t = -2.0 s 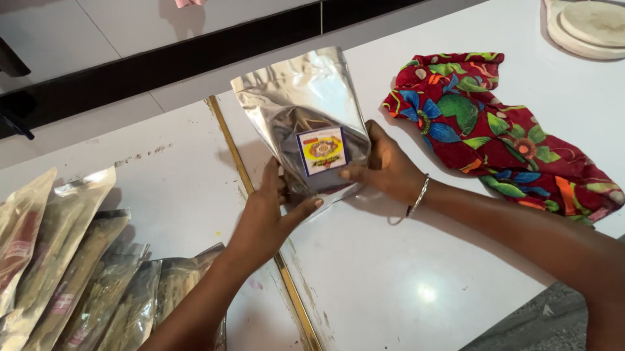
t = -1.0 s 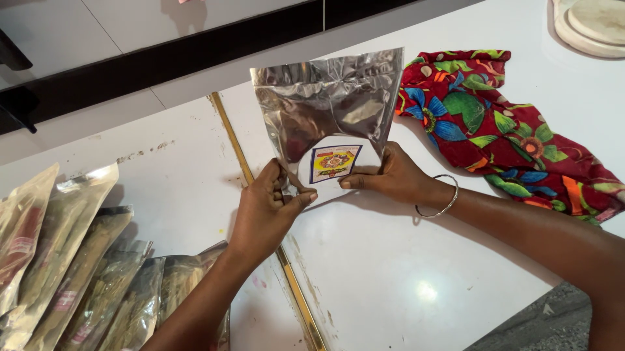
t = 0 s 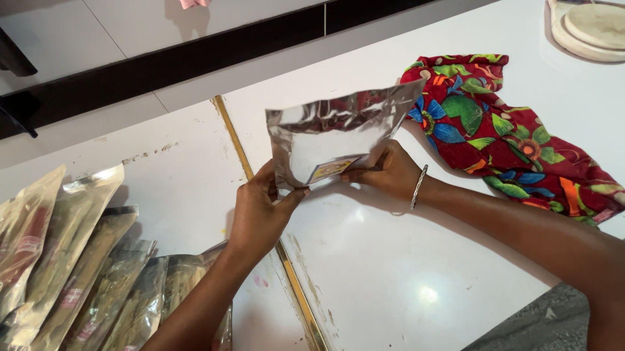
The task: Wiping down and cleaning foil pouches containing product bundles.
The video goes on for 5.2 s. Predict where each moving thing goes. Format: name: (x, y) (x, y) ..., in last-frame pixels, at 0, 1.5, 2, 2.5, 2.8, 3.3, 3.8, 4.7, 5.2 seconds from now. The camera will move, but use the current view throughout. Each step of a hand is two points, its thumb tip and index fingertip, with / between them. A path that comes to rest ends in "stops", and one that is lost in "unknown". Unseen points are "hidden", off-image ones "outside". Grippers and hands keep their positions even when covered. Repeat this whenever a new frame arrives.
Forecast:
foil pouch of stick bundles: (335, 138) (337, 174) (328, 168) (341, 198) (354, 200) (354, 241) (355, 207) (352, 198) (344, 187)
red floral cloth: (498, 138) (498, 138) (505, 132) (509, 130) (473, 155) (406, 164) (427, 150) (481, 187) (466, 200)
left hand: (305, 194)/(296, 176) (323, 200)/(313, 183) (314, 195)/(306, 176) (332, 209)/(298, 164) (336, 237)/(303, 159) (336, 239)/(310, 183) (341, 240)/(303, 168) (341, 241)/(302, 172) (332, 217)/(302, 162)
right hand: (349, 179)/(340, 172) (362, 161)/(379, 96) (396, 124)/(392, 103) (408, 107)/(405, 89) (394, 106)/(403, 87) (344, 225)/(319, 204) (352, 185)/(329, 160) (395, 246)/(358, 212) (362, 276)/(332, 208)

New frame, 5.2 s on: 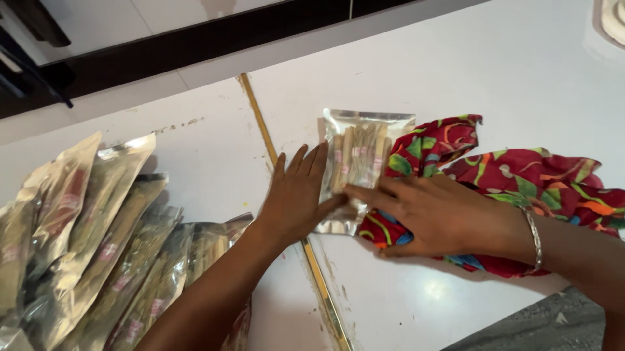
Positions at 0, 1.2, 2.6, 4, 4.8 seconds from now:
foil pouch of stick bundles: (363, 168) (500, 84) (565, 94) (586, 98) (586, 98)
red floral cloth: (488, 185) (559, 156) (590, 169) (525, 179) (470, 178)
foil pouch of stick bundles: (215, 255) (209, 271) (200, 305) (339, 220) (352, 184)
left hand: (348, 199)/(321, 144) (270, 282)/(246, 237) (249, 277)/(239, 274) (340, 281)/(342, 273) (386, 286)/(367, 230)
right hand: (375, 256)/(349, 190) (534, 104)/(503, 96) (561, 102)/(567, 78) (394, 154)/(381, 117) (411, 136)/(398, 77)

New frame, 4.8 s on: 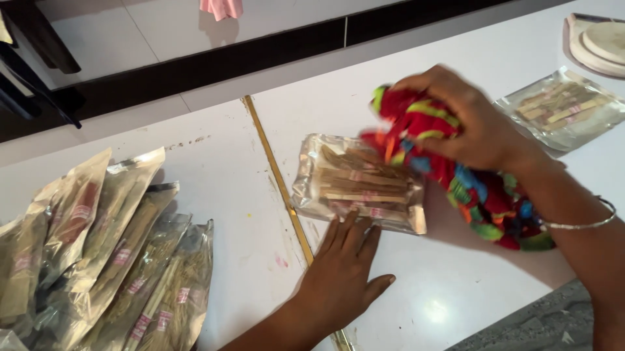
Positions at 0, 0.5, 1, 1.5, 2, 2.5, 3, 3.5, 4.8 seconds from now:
red floral cloth: (464, 175) (452, 175) (448, 176) (467, 171) (475, 170) (470, 176) (489, 177) (500, 166) (554, 164)
foil pouch of stick bundles: (359, 183) (351, 181) (354, 180) (365, 187) (366, 189) (364, 192) (365, 187) (365, 186) (343, 174)
left hand: (392, 278)/(372, 227) (395, 282)/(383, 228) (394, 283)/(380, 228) (396, 286)/(383, 229) (393, 271)/(363, 210) (395, 272)/(364, 212) (391, 271)/(379, 223) (387, 268)/(379, 219) (327, 209)/(293, 159)
right hand: (411, 140)/(398, 89) (359, 211)/(320, 188) (360, 215)/(320, 198) (363, 178)/(335, 149) (374, 174)/(352, 154) (374, 211)/(370, 199) (410, 231)/(402, 222) (427, 244)/(417, 233) (401, 179)/(379, 171)

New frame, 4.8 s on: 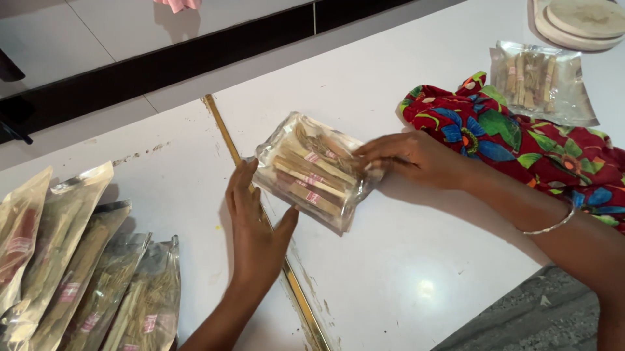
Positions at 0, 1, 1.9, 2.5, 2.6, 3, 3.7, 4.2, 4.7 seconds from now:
red floral cloth: (513, 146) (513, 146) (513, 146) (513, 146) (548, 156) (540, 172) (464, 169) (446, 178) (456, 173)
foil pouch of stick bundles: (315, 173) (329, 158) (334, 175) (335, 164) (337, 166) (351, 170) (348, 185) stops
left hand: (301, 213)/(258, 162) (305, 202)/(283, 178) (297, 178)/(290, 211) (296, 157)/(283, 146) (298, 156)/(281, 143) (293, 158)/(292, 162) (293, 161)/(299, 167) (291, 160)/(296, 170) (292, 161)/(295, 172)
right hand: (378, 172)/(354, 166) (400, 138)/(398, 135) (373, 166)/(379, 135) (407, 139)/(406, 96) (416, 139)/(412, 103) (431, 107)/(420, 84) (337, 181)/(311, 145) (341, 236)/(307, 208) (339, 200)/(317, 173)

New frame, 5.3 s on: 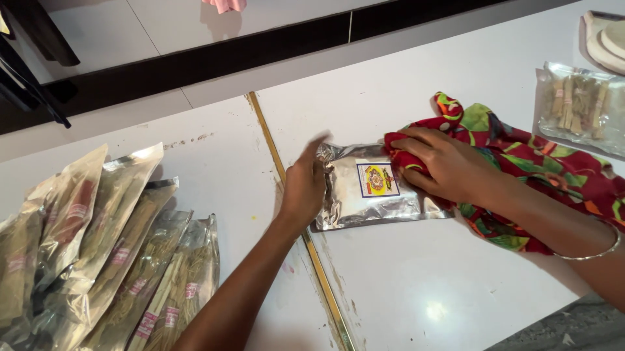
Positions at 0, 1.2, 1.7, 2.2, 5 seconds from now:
red floral cloth: (513, 174) (530, 162) (570, 154) (587, 151) (548, 160)
foil pouch of stick bundles: (376, 185) (366, 180) (366, 175) stops
left hand: (318, 164)/(317, 135) (343, 168)/(333, 150) (393, 292)/(365, 160) unknown
right hand: (401, 175)/(393, 142) (436, 201)/(418, 188) (410, 172)/(401, 150) (418, 167)/(406, 140) (416, 178)/(404, 149)

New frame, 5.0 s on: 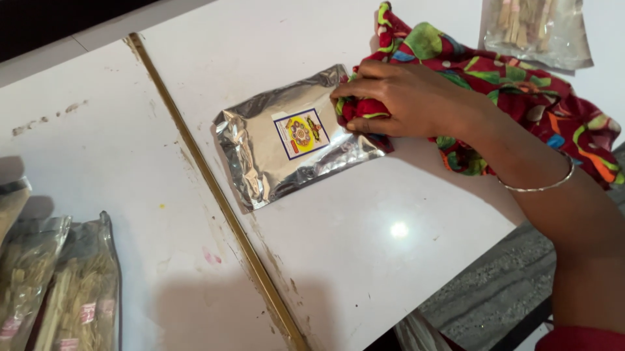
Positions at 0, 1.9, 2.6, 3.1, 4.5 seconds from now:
red floral cloth: (488, 102) (481, 102) (453, 113) (480, 92) (503, 91)
foil pouch of stick bundles: (298, 135) (298, 135) (281, 154) (293, 144) (293, 143)
right hand: (349, 130)/(334, 95) (356, 128)/(327, 92) (320, 177)/(294, 161) (332, 111)/(313, 86) (367, 96)/(362, 73)

